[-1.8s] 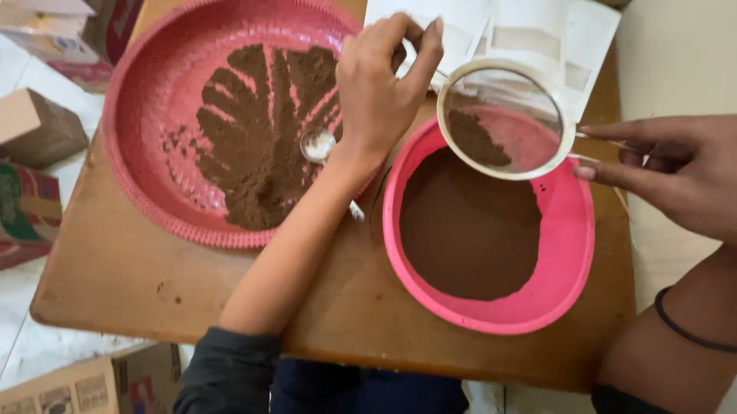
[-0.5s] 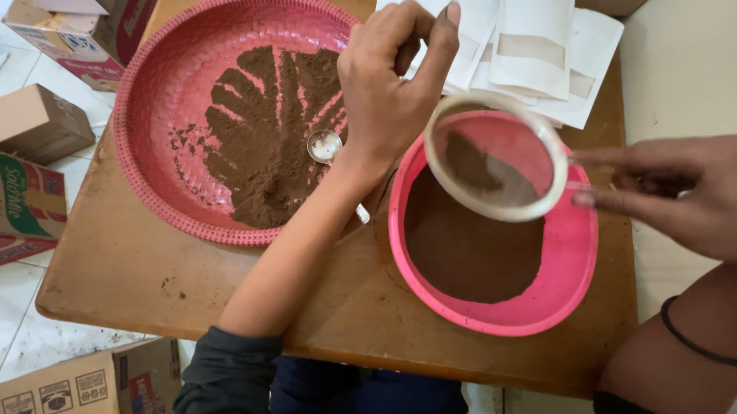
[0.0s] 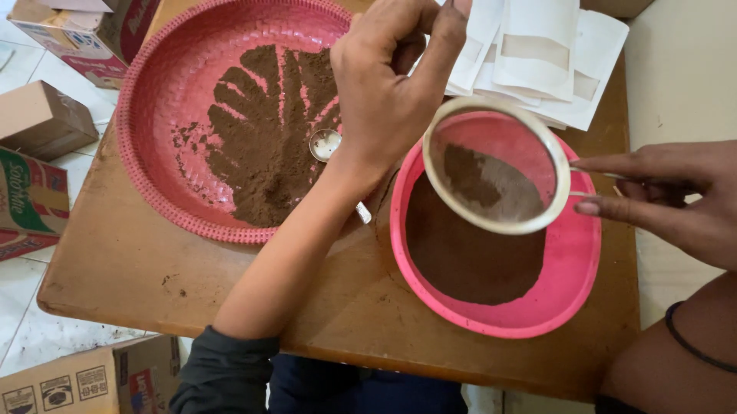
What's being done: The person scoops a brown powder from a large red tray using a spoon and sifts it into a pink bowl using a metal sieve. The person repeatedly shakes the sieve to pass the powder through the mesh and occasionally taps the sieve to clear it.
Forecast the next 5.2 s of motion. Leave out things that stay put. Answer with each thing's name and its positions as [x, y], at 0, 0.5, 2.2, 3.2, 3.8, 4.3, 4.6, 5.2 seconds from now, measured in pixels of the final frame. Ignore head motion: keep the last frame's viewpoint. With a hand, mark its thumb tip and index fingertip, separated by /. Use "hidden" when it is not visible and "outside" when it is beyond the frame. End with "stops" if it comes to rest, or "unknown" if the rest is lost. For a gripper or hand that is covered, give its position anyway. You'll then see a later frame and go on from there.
metal sieve: [496, 166] [489, 170] [497, 143] [519, 119] [520, 129] [513, 139] [513, 146] [501, 161]
left hand: [459, 3]/[427, 61] [460, 2]/[406, 67] [461, 26]/outside [506, 51]/outside [515, 60]/outside [516, 57]/outside [510, 51]/outside [503, 44]/outside
right hand: [585, 210]/[567, 156] [581, 214]/[564, 162] [578, 186]/[568, 139] [586, 173]/[587, 131] [590, 179]/[589, 136] [590, 184]/[585, 143] [591, 186]/[586, 144] [588, 203]/[575, 159]

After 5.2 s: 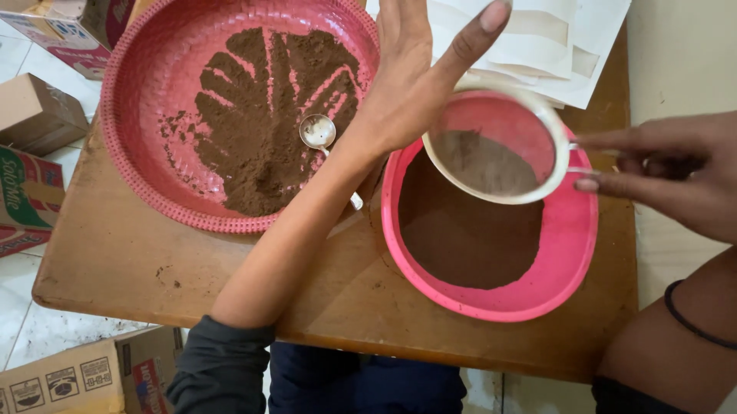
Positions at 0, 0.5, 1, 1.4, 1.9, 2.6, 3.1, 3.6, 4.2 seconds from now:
metal sieve: [496, 143] [494, 148] [497, 146] [494, 150] [491, 148] [486, 189] [556, 171] [630, 141] [446, 135]
pink plastic bowl: [489, 207] [489, 207] [489, 207] [489, 207] [489, 207] [479, 207] [523, 186] [575, 168] [585, 166]
left hand: [494, 15]/outside [459, 3]/outside outside [452, 0]/outside [465, 4]/outside [427, 131]/[435, 113] [451, 130]/[467, 113] [509, 123]/[493, 99] [194, 25]/outside
right hand: [586, 184]/[573, 139] [584, 184]/[569, 140] [589, 184]/[574, 138] [588, 187]/[573, 138] [582, 191]/[571, 142] [581, 215]/[566, 189] [661, 220]/[648, 185] [715, 196]/[723, 169] [522, 182]/[550, 167]

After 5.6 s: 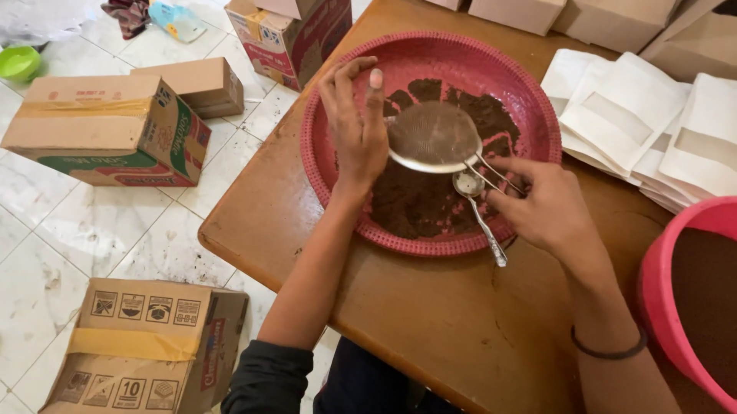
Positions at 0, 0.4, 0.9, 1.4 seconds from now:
metal sieve: [432, 138] [438, 127] [437, 114] [430, 109]
left hand: [373, 81]/[374, 64] [376, 80]/[376, 67] [379, 79]/[369, 70] [420, 184]/[446, 157]
right hand: [489, 194]/[489, 166] [478, 193]/[489, 164] [474, 185]/[478, 191] [465, 167]/[442, 191]

